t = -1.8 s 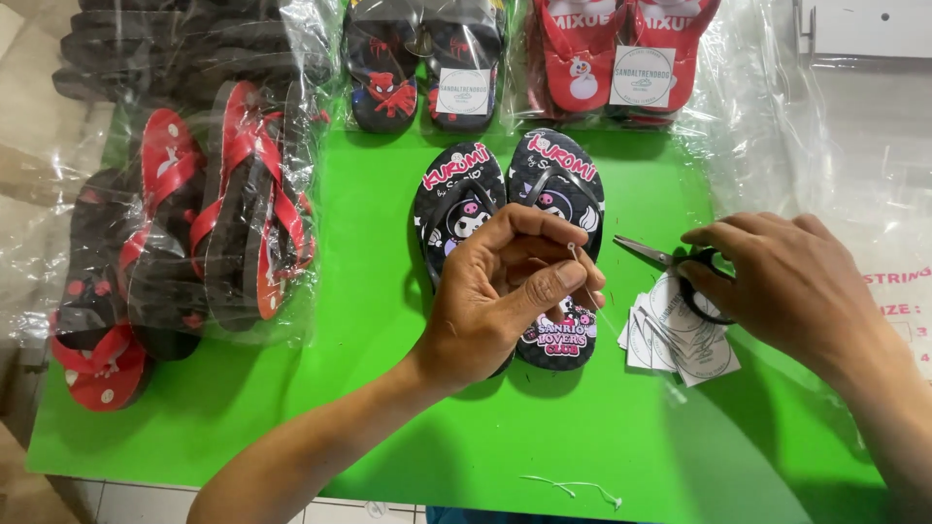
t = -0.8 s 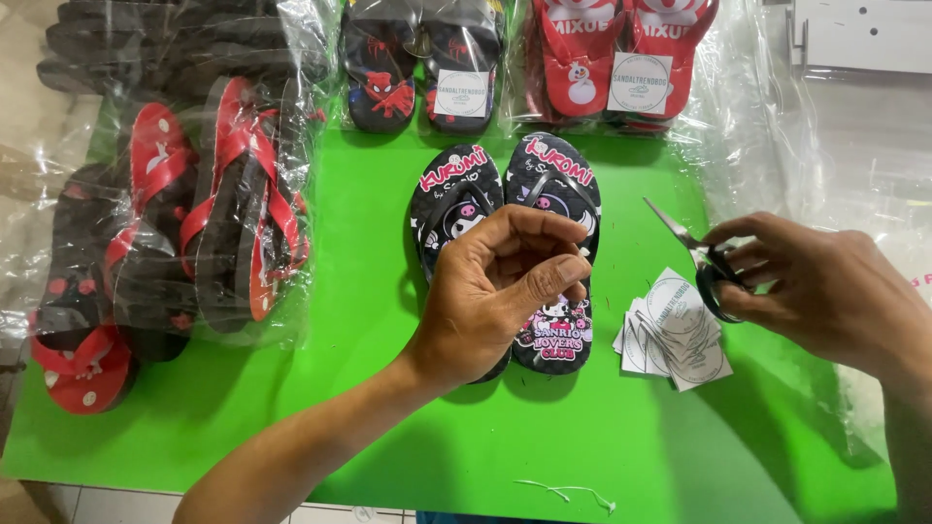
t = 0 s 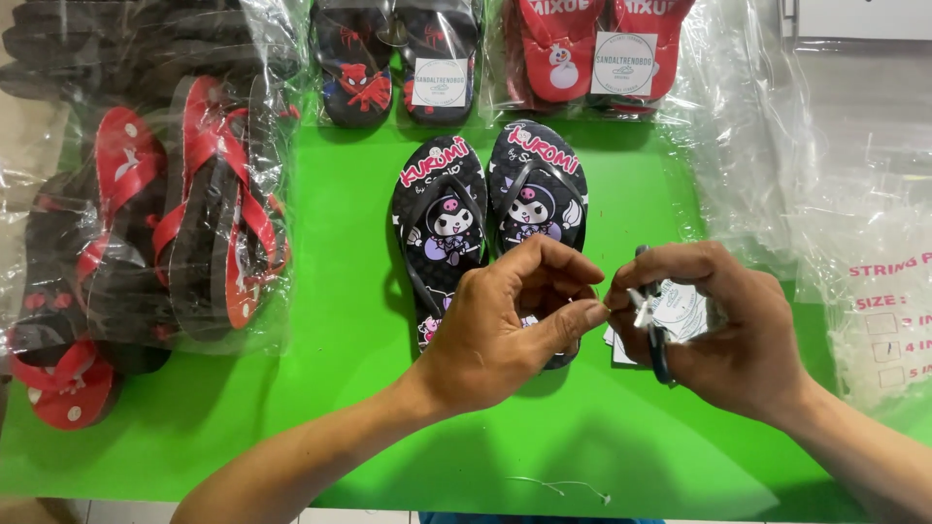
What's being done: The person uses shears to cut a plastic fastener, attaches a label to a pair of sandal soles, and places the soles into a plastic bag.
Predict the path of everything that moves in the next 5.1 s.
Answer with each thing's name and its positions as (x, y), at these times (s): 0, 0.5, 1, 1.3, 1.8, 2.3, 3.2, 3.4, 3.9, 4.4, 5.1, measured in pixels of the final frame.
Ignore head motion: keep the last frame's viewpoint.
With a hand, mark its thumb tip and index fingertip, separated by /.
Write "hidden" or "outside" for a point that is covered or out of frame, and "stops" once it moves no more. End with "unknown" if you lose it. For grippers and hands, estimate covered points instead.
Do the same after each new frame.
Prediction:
black-handled scissors: (652, 317) (678, 308) (630, 308) (628, 309) (627, 316) (631, 310) (637, 314) (639, 312) (639, 313) (633, 327) (677, 317)
thin white plastic string fastener: (619, 303) (524, 313) (501, 340) (498, 341) (493, 335) (475, 290) (475, 256) (478, 243) (474, 263) (476, 316) (517, 250)
left hand: (600, 310)/(595, 284) (603, 309)/(605, 294) (569, 290)/(565, 276) (571, 293)/(565, 284) (573, 297)/(563, 289) (562, 283)/(562, 272) (568, 283)/(571, 280) (566, 278)/(568, 276) (567, 286)/(568, 283) (559, 287)/(544, 289) (586, 299)/(573, 316)
right hand: (613, 323)/(635, 277) (621, 311)/(665, 263) (585, 347)/(620, 285) (582, 341)/(622, 291) (582, 342)/(619, 299) (588, 342)/(626, 294) (597, 338)/(641, 304) (598, 342)/(642, 300) (597, 338)/(641, 306) (589, 378)/(612, 321) (610, 324)/(630, 276)

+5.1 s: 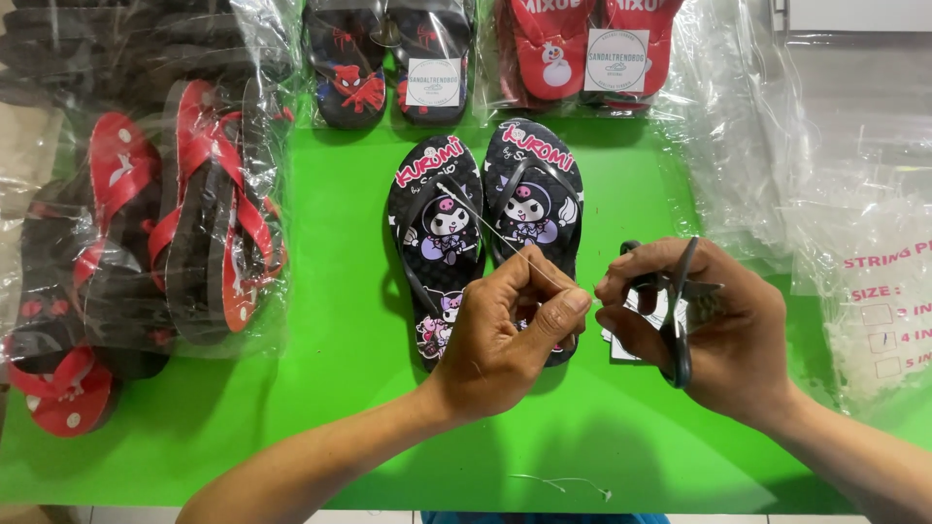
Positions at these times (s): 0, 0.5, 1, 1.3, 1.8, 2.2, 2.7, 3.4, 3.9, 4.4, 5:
black-handled scissors: (673, 313) (668, 317) (689, 288) (689, 289) (646, 316) (635, 321) (637, 328) (625, 337) (625, 348) (622, 338) (661, 199)
thin white plastic string fastener: (513, 249) (514, 253) (525, 327) (516, 347) (482, 296) (480, 297) (474, 306) (512, 387) (521, 394) (498, 378) (471, 210)
left hand: (582, 297)/(569, 314) (583, 301)/(568, 320) (602, 319)/(582, 300) (597, 319)/(599, 301) (569, 292)/(569, 289) (570, 295)/(570, 286) (571, 301)/(567, 289) (569, 312)/(554, 309) (572, 321)/(562, 314) (564, 305)/(556, 300) (545, 246)/(544, 245)
right hand: (606, 321)/(626, 273) (602, 319)/(618, 279) (628, 309)/(634, 269) (620, 322)/(632, 279) (601, 358)/(629, 287) (597, 345)/(634, 308) (597, 344)/(638, 313) (578, 372)/(621, 318) (577, 382)/(616, 332) (579, 376)/(614, 313) (674, 239)/(693, 184)

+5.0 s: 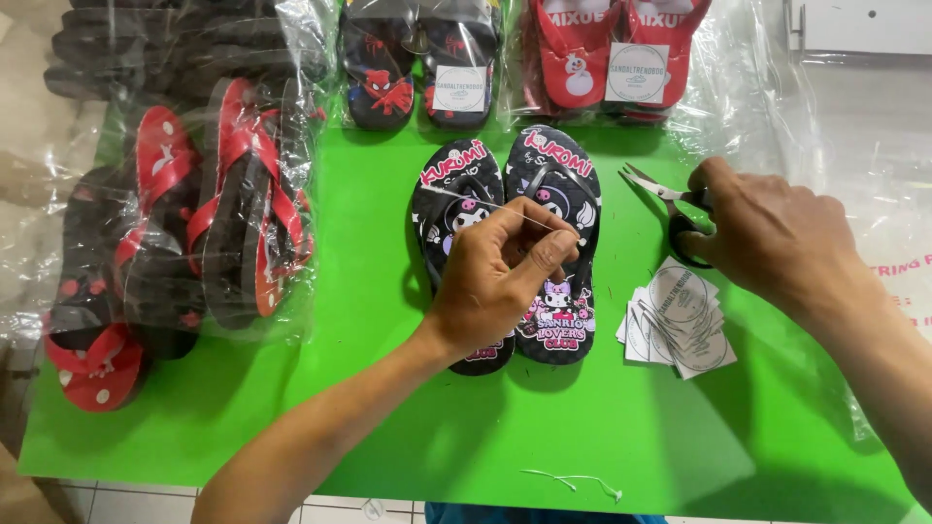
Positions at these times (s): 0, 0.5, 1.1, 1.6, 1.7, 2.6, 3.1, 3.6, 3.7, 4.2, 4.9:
black-handled scissors: (679, 204) (653, 203) stops
thin white plastic string fastener: (498, 205) (503, 214) (636, 233) (587, 226) (583, 226) (525, 217) (521, 216) (522, 227) stops
left hand: (569, 241)/(567, 241) (583, 256)/(583, 262) (513, 239)/(511, 232) (483, 238)/(481, 205) (485, 235)/(482, 205) (504, 216)/(491, 216) (519, 221)/(513, 218) (525, 228)/(515, 223) (522, 225)/(517, 222) (513, 224)/(510, 226) (513, 231)/(510, 233)
right hand: (689, 245)/(708, 192) (616, 279)/(616, 231) (659, 239)/(658, 247) (635, 235)/(634, 245) (625, 237)/(627, 240) (568, 212)/(569, 208) (540, 214)/(543, 208) (531, 219)/(528, 218) (532, 217)/(528, 217) (535, 218)/(529, 214) (530, 229)/(532, 210)

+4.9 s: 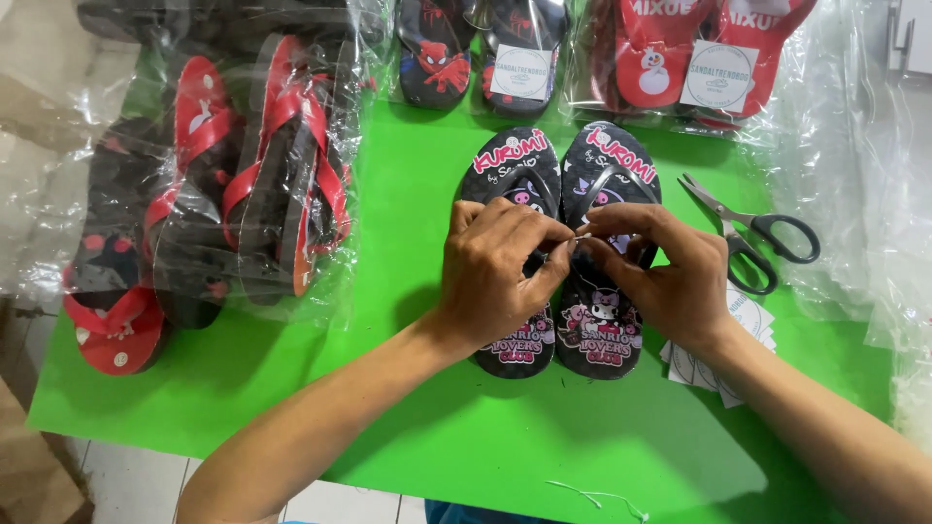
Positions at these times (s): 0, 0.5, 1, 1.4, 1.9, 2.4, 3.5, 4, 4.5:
thin white plastic string fastener: (577, 237) (576, 238) (576, 244) (576, 249) (575, 245) (571, 248) (575, 251) (555, 257) hidden
left hand: (571, 240)/(567, 240) (567, 239)/(563, 242) (570, 240)/(563, 242) (576, 247)/(562, 252) (572, 242)/(564, 248) (565, 247)/(562, 250) (568, 248)/(563, 251) (575, 281)/(557, 206) (583, 312)/(583, 208)
right hand: (585, 237)/(592, 218) (588, 234)/(584, 223) (580, 240)/(584, 237) (577, 249)/(576, 241) (581, 246)/(578, 244) (582, 251)/(578, 247) (579, 253)/(580, 248) (634, 247)/(623, 227) outside

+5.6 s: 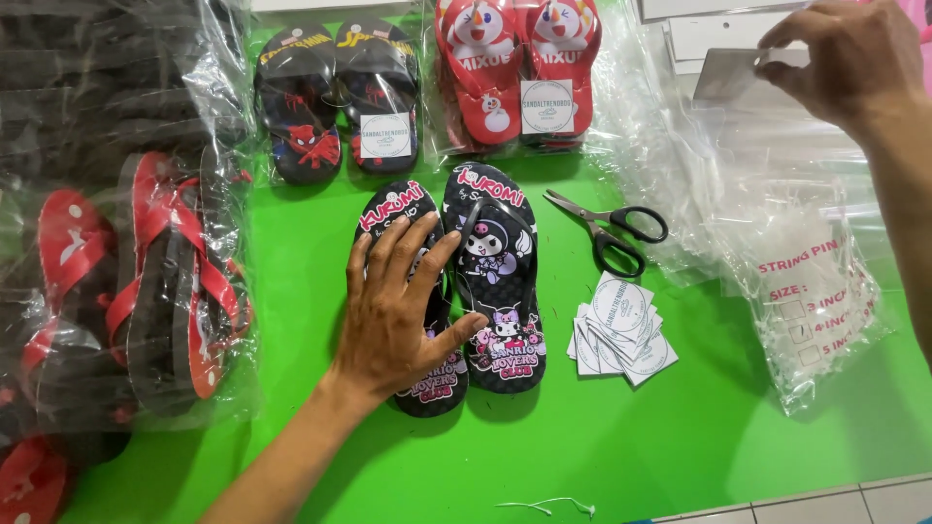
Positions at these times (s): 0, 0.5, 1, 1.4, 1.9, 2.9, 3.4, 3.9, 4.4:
clear plastic bag with white header card: (779, 138) (720, 136) (620, 133) (467, 129) (462, 130) (455, 140) (448, 139) (443, 200) (425, 235)
left hand: (483, 320)/(455, 236) (482, 318)/(453, 235) (544, 216)/(480, 98) (474, 236)/(412, 124) (465, 247)/(424, 140) (455, 241)/(427, 147) (430, 224)/(413, 167) (500, 268)/(500, 257) (560, 319)/(548, 343)

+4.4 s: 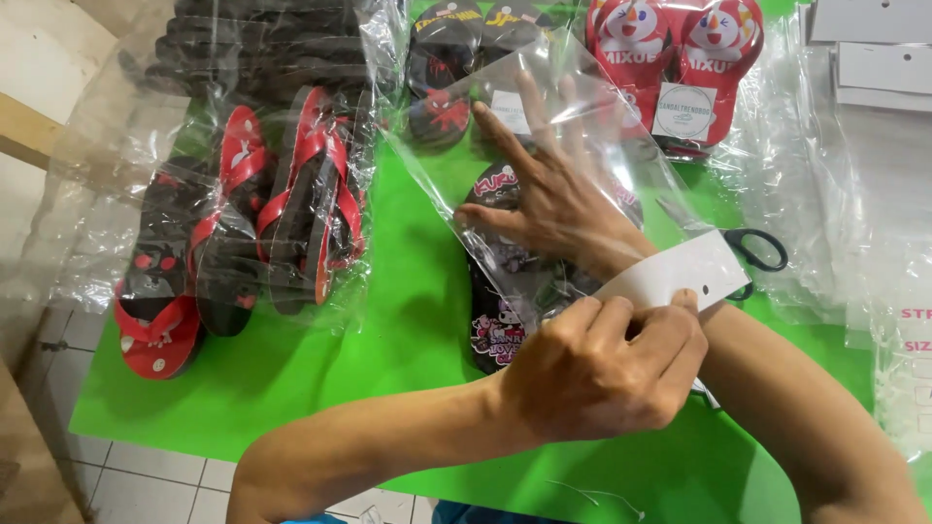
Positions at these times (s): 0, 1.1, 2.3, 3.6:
pair of black Kuromi flip-flops: (550, 265) (554, 264) (788, 327) (580, 277)
clear plastic bag with white header card: (561, 196) (550, 124) (526, 142) (509, 172)
left hand: (696, 293)/(672, 317) (521, 140)/(550, 114) (574, 170)/(584, 153) (548, 226)/(571, 214)
right hand: (462, 216)/(474, 106) (592, 235)/(559, 213) (829, 347)/(841, 301) (630, 408)/(632, 271)

